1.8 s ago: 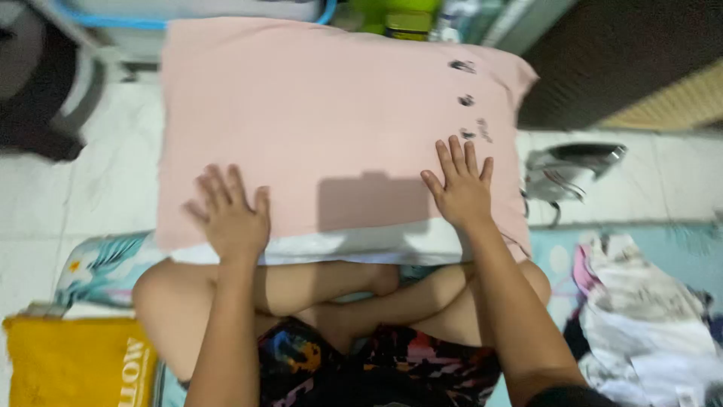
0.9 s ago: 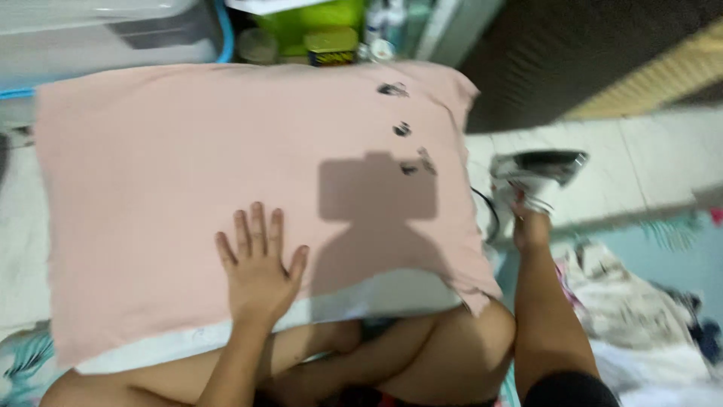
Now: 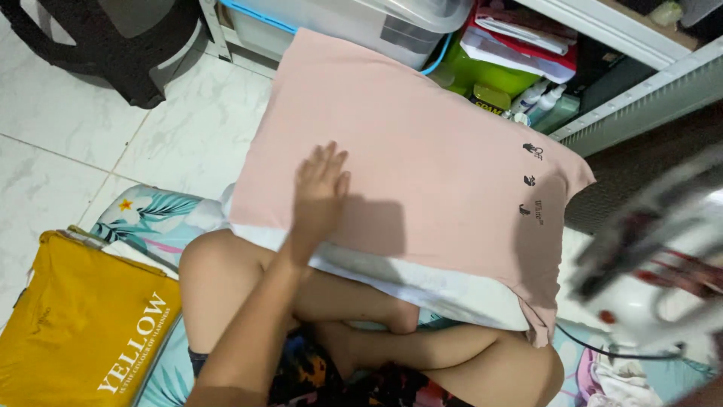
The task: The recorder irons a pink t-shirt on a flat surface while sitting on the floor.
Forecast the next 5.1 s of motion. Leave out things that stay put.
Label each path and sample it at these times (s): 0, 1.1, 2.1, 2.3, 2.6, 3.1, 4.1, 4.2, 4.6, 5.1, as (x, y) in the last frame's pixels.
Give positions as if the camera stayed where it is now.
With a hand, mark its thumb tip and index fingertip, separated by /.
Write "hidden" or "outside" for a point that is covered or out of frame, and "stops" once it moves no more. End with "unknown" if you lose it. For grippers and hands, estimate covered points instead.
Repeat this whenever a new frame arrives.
white and chrome clothes iron: (661, 254) (360, 162) (333, 107) (338, 109) (343, 128) (337, 109) (347, 128) (349, 138) (359, 179) (364, 197)
left hand: (346, 176)/(342, 153) (320, 134)/(309, 108) (317, 113)/(300, 82) (318, 116)/(301, 83) (315, 115)/(298, 82) (308, 54)/(291, 54) (313, 169)/(295, 138) (310, 168)/(293, 138) (310, 171)/(293, 141) (308, 175)/(292, 144)
right hand: outside/(703, 247) (383, 124)/(390, 161) (357, 77)/(368, 116) (356, 72)/(367, 112) (360, 88)/(373, 130) (359, 85)/(370, 130) (356, 79)/(367, 123) (359, 85)/(369, 128) (372, 119)/(381, 161) (375, 132)/(385, 173)

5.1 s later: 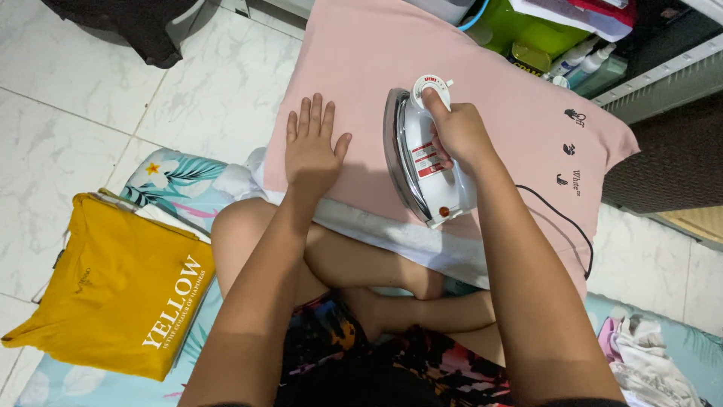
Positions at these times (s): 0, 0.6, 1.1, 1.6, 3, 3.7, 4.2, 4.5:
white and chrome clothes iron: (429, 156) (465, 151) (464, 174) (470, 173) (457, 171) (420, 165) (451, 164) (431, 153)
left hand: (346, 136)/(330, 102) (392, 230)/(401, 218) (413, 237)/(417, 221) (395, 238)/(405, 219) (337, 147)/(331, 115) (316, 144)/(311, 112) stops
right hand: (427, 88)/(434, 134) (455, 99)/(475, 142) (444, 146)/(472, 163) (468, 130)/(475, 154) (454, 129)/(461, 153) (408, 122)/(416, 150) (451, 114)/(454, 140) (432, 99)/(436, 127)

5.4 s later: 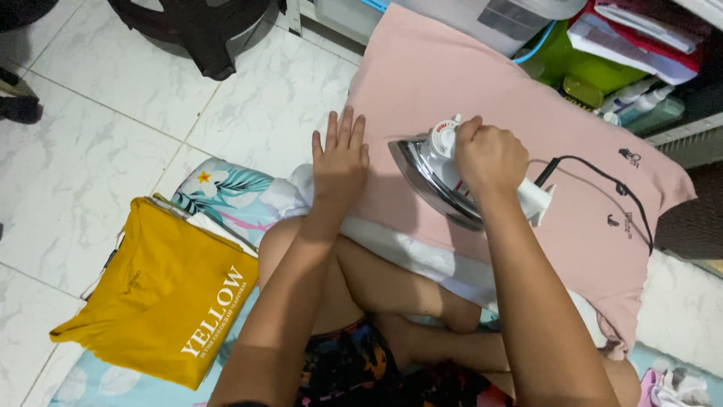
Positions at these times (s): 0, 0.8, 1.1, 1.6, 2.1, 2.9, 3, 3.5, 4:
left hand: (361, 148)/(355, 120) (369, 131)/(368, 104) (367, 132)/(365, 105) (367, 131)/(365, 104) (372, 127)/(374, 96) (389, 105)/(388, 80) (388, 105)/(388, 78) (403, 89)/(409, 66) (400, 87)/(412, 63)
right hand: (472, 119)/(474, 151) (437, 141)/(468, 164) (433, 130)/(463, 157) (428, 124)/(459, 147) (439, 128)/(466, 163) (445, 112)/(468, 150) (446, 111)/(468, 149) (451, 116)/(476, 155) (460, 114)/(483, 151)

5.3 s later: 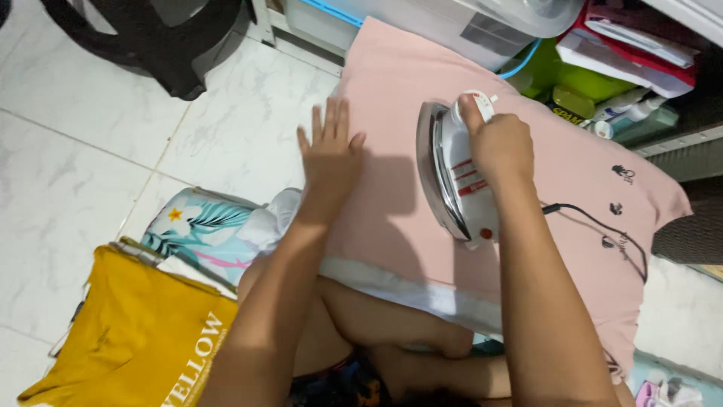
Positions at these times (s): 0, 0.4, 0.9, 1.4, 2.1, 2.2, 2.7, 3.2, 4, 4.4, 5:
white and chrome clothes iron: (464, 172) (431, 193) (403, 149) (410, 148) (445, 196) (447, 201) (445, 218) (449, 233) (418, 239) (438, 243) (415, 240)
left hand: (360, 133)/(343, 101) (337, 152)/(320, 126) (336, 153)/(316, 138) (330, 163)/(317, 148) (326, 224)/(308, 215) (326, 223)/(309, 210) (314, 224)/(303, 216) (317, 239)/(314, 220) (298, 240)/(287, 224) (300, 241)/(296, 228) (298, 237)/(299, 223)
right hand: (463, 98)/(484, 134) (409, 131)/(440, 164) (377, 78)/(408, 114) (383, 77)/(414, 114) (410, 143)/(438, 175) (411, 151)/(439, 179) (403, 178)/(433, 196) (402, 208)/(436, 220) (366, 226)/(404, 218) (390, 234)/(433, 227) (362, 225)/(403, 225)

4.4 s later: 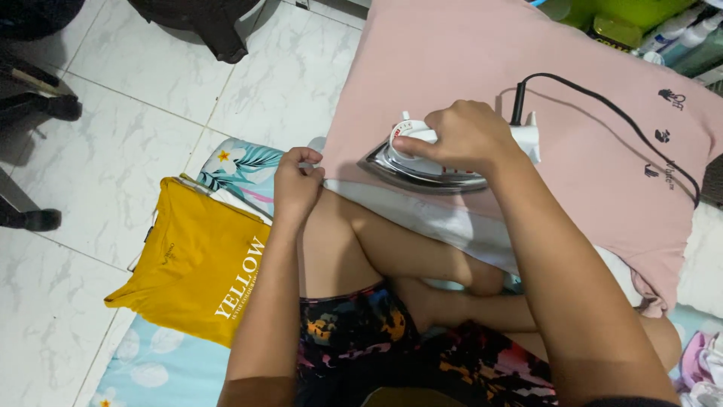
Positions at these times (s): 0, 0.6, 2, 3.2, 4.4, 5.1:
white and chrome clothes iron: (444, 156) (421, 153) (478, 159) (484, 162) (428, 108) (513, 135)
left hand: (321, 171)/(316, 160) (319, 168)/(320, 156) (368, 191)/(377, 183) (371, 189)/(378, 184) (365, 139)/(349, 106) (364, 142)/(348, 110)
right hand: (395, 145)/(441, 146) (368, 136)/(411, 143) (435, 135)/(479, 153) (437, 147)/(483, 159) (383, 59)/(421, 94) (474, 101)/(516, 117)

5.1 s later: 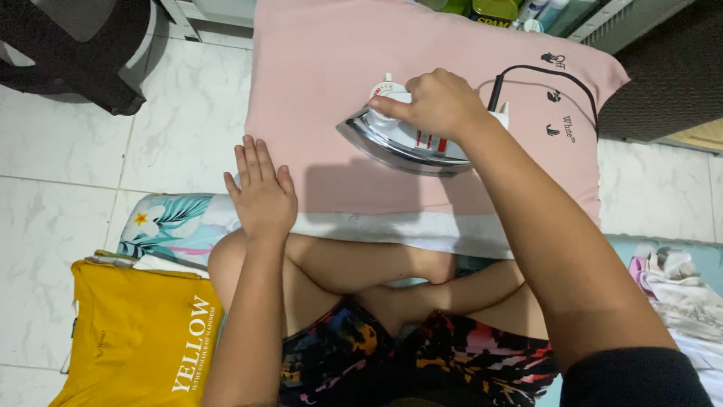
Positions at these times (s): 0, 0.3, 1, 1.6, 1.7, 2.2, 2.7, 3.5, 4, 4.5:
white and chrome clothes iron: (420, 132) (444, 140) (505, 116) (471, 147) (468, 148) (483, 163) (486, 175) (469, 134) (442, 106) (457, 123)
left hand: (282, 169)/(257, 140) (281, 170)/(255, 142) (450, 228)/(452, 213) (448, 258)/(458, 229) (448, 261)/(462, 225) (435, 252)/(445, 228) (387, 149)/(384, 129) (372, 132)/(358, 101) (370, 135)/(355, 104) (400, 54)/(411, 37)
right hand: (373, 109)/(419, 113) (400, 119)/(444, 124) (475, 81)/(520, 93) (430, 126)/(470, 132) (427, 127)/(467, 131) (445, 152)/(488, 153) (451, 181)/(470, 161) (439, 85)/(472, 111) (411, 43)/(447, 75) (432, 66)/(466, 99)

